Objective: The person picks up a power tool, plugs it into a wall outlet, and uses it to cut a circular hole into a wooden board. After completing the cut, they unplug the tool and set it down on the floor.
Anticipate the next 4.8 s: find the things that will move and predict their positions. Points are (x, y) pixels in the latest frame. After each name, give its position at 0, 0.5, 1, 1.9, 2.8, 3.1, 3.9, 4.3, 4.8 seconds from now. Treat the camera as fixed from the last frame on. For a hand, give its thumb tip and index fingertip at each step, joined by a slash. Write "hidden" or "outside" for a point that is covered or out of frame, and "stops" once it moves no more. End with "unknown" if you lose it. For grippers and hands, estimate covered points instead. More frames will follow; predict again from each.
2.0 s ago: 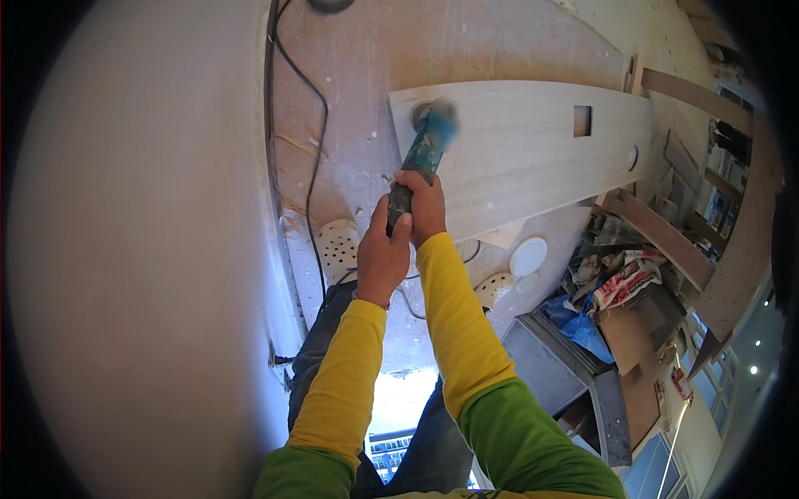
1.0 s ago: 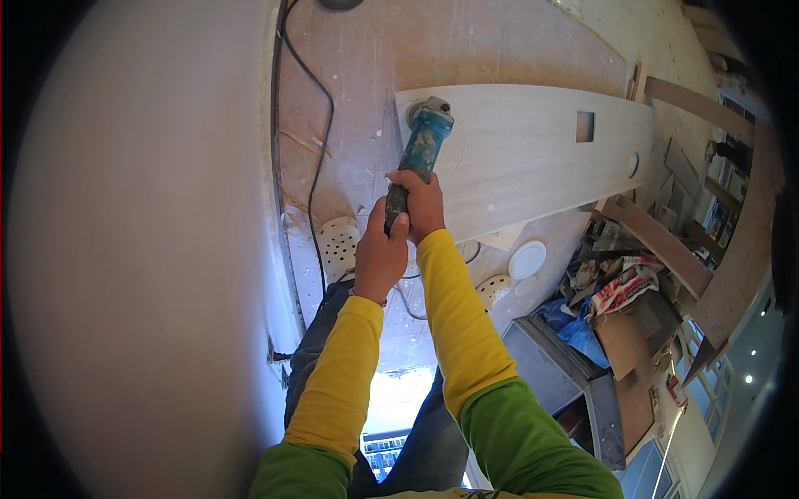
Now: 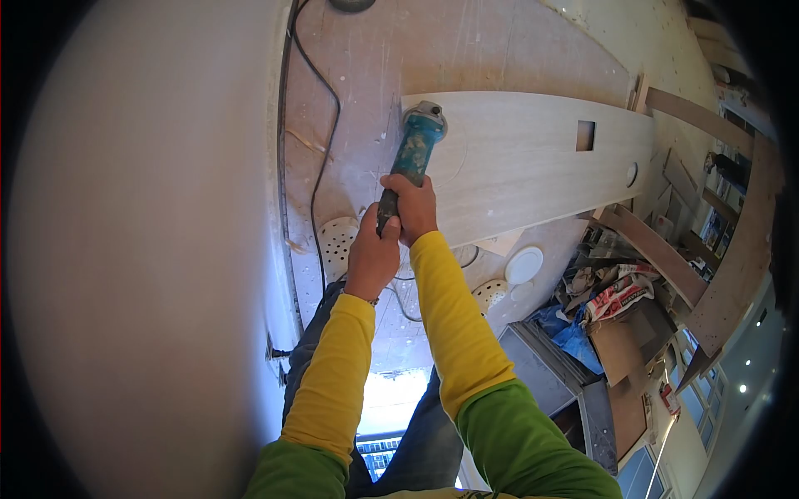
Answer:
teal corded angle grinder: (411, 162) (405, 164) (453, 177) (443, 163) (503, 227) (558, 330) (685, 475) hidden hidden
left hand: (392, 216)/(382, 204) (391, 222)/(381, 209) (438, 230)/(415, 205) (432, 213)/(406, 187) (467, 257)/(448, 257) (464, 301)/(448, 292) (586, 491)/(567, 479) outside/(546, 491) (548, 477)/(531, 467)
right hand: (387, 174)/(399, 175) (383, 180)/(398, 178) (436, 184)/(435, 185) (427, 165)/(424, 166) (486, 242)/(487, 236) (541, 355)/(540, 343) (672, 490)/(670, 481) outside unknown

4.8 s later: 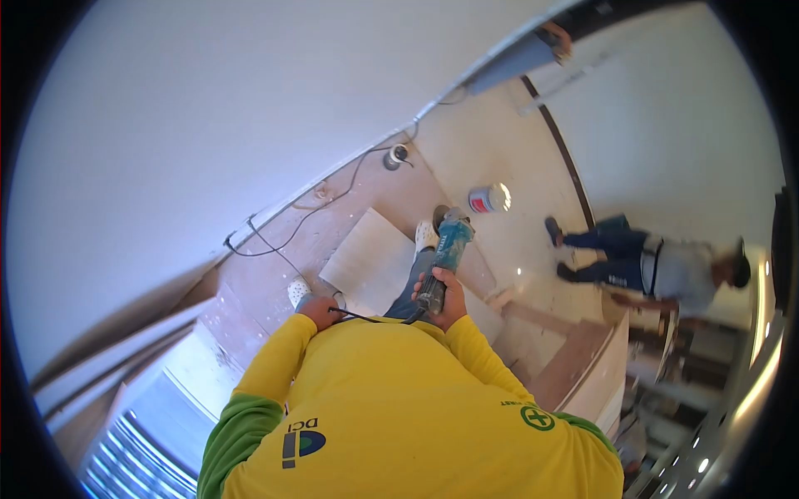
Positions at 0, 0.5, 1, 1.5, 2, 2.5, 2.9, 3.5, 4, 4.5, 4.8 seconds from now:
teal corded angle grinder: (447, 257) (463, 165) (451, 183) (447, 198) (411, 190) (390, 208) (367, 223) (384, 224) stops
left hand: (343, 312)/(336, 310) (424, 256)/(417, 264) (470, 251)/(461, 257) (473, 243)/(470, 251) (434, 155)/(433, 150) (417, 177)/(411, 178) (383, 199)/(383, 204) (382, 222)/(380, 217) stops
right hand: (437, 267)/(428, 269) (466, 177)/(463, 178) (463, 191)/(457, 187) (461, 200)/(449, 195) (432, 189)/(416, 185) (409, 199)/(395, 199) (380, 213)/(368, 215) (393, 213)/(381, 218) stops

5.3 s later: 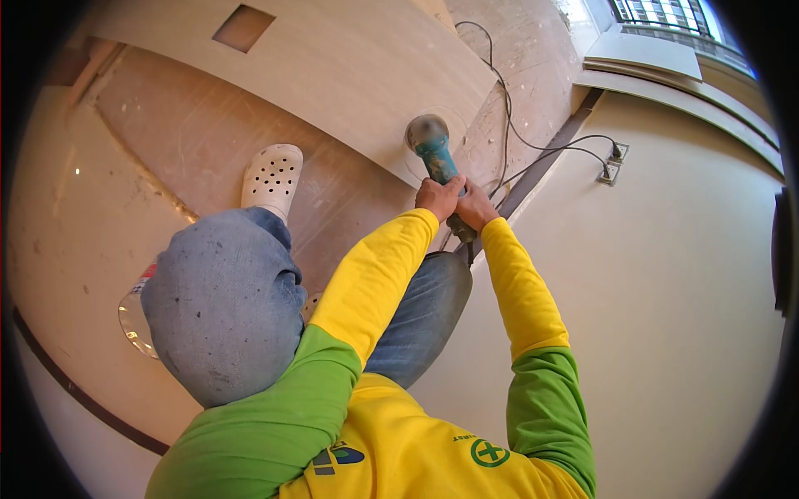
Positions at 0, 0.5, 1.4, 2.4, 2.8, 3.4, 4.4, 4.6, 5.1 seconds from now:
teal corded angle grinder: (442, 171) (442, 176) (443, 186) (452, 196) (464, 206) (459, 194) (477, 200) (467, 180) (457, 154)
left hand: (461, 171)/(436, 184) (462, 177)/(435, 188) (465, 190)/(442, 195) (472, 197)/(458, 200) (486, 210)/(478, 209) (482, 194)/(462, 199) (501, 207)/(483, 203) (490, 190)/(454, 187) (475, 152)/(442, 160)
right hand: (439, 193)/(446, 178) (439, 198)/(446, 182) (445, 216)/(453, 188) (461, 226)/(466, 188) (472, 241)/(479, 205) (472, 228)/(475, 190) (479, 232)/(492, 203) (464, 208)/(474, 191) (452, 169)/(451, 163)

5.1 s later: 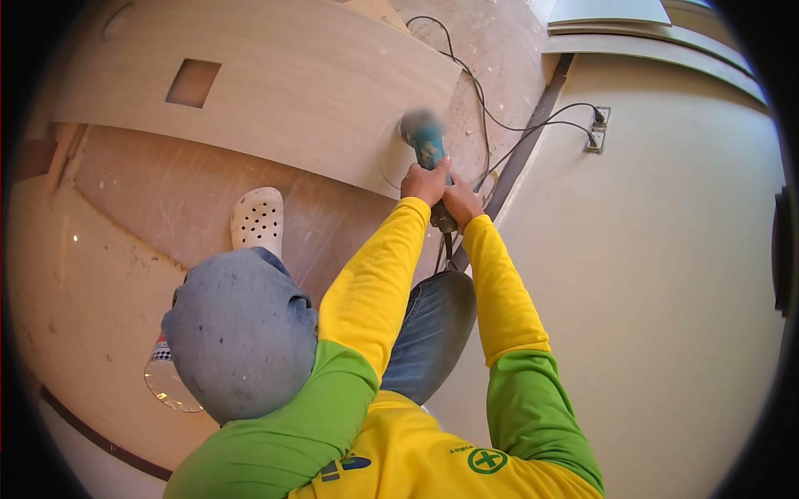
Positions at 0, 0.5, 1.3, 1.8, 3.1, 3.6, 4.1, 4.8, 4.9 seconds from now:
teal corded angle grinder: (431, 160) (428, 157) (424, 157) (420, 157) (413, 166) (411, 169) (412, 172) (426, 176) (426, 175)
left hand: (448, 154)/(420, 169) (445, 151)/(416, 166) (441, 150)/(412, 165) (437, 150)/(409, 166) (429, 156)/(404, 173) (425, 159)/(403, 176) (426, 164)/(402, 180) (438, 171)/(420, 183) (438, 169)/(420, 182)
right hand: (429, 177)/(428, 171) (426, 171)/(425, 169) (420, 167)/(416, 169) (415, 166)/(412, 172) (403, 178)/(403, 182) (402, 183)/(405, 185) (401, 186)/(406, 188) (423, 197)/(432, 188) (422, 197)/(430, 185)

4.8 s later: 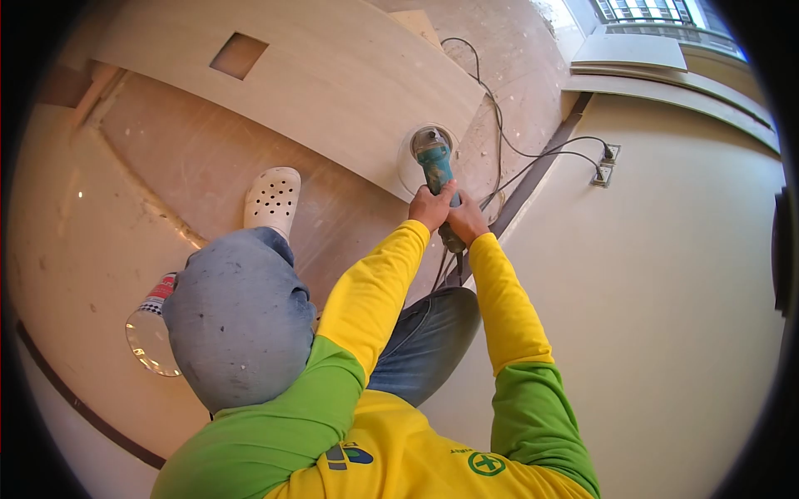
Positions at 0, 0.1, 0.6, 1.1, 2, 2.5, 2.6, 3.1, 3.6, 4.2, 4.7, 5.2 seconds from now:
teal corded angle grinder: (441, 181) (441, 180) (435, 179) (434, 181) (432, 188) (432, 191) (431, 192) (432, 195) (433, 197) (435, 207) (470, 200) (469, 191)
left hand: (453, 177)/(433, 188) (454, 174)/(433, 188) (447, 171)/(430, 187) (445, 172)/(427, 189) (444, 181)/(429, 196) (442, 186)/(432, 199) (442, 187)/(432, 200) (444, 191)/(434, 202) (445, 198)/(436, 204) (446, 207)/(439, 213) (496, 213)/(471, 208) (495, 193)/(465, 198)
right hand: (436, 198)/(445, 193) (435, 198)/(443, 191) (431, 197)/(441, 191) (429, 198)/(439, 191) (427, 207)/(439, 195) (427, 213)/(442, 198) (428, 214)/(443, 198) (431, 220)/(446, 199) (434, 228)/(448, 201) (437, 240)/(452, 208) (466, 235)/(480, 211) (473, 211)/(485, 201)

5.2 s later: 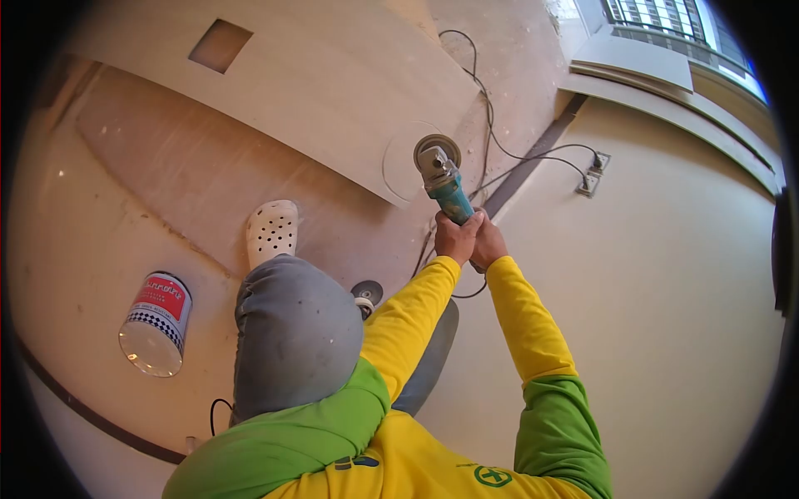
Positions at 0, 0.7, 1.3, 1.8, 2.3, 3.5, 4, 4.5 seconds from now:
teal corded angle grinder: (454, 201) (430, 201) (428, 198) (428, 199) (428, 204) (429, 213) (444, 212) (440, 206)
left hand: (480, 209)/(450, 206) (455, 203)/(427, 206) (453, 199)/(425, 207) (448, 197)/(430, 203) (451, 202)/(429, 207) (452, 210)/(439, 209) (468, 216)/(450, 210) (464, 201)/(448, 203)
right hand: (456, 223)/(469, 211) (435, 220)/(446, 206) (434, 217)/(443, 202) (436, 220)/(449, 205) (437, 222)/(450, 207) (441, 231)/(452, 217) (453, 233)/(463, 214) (457, 224)/(461, 205)

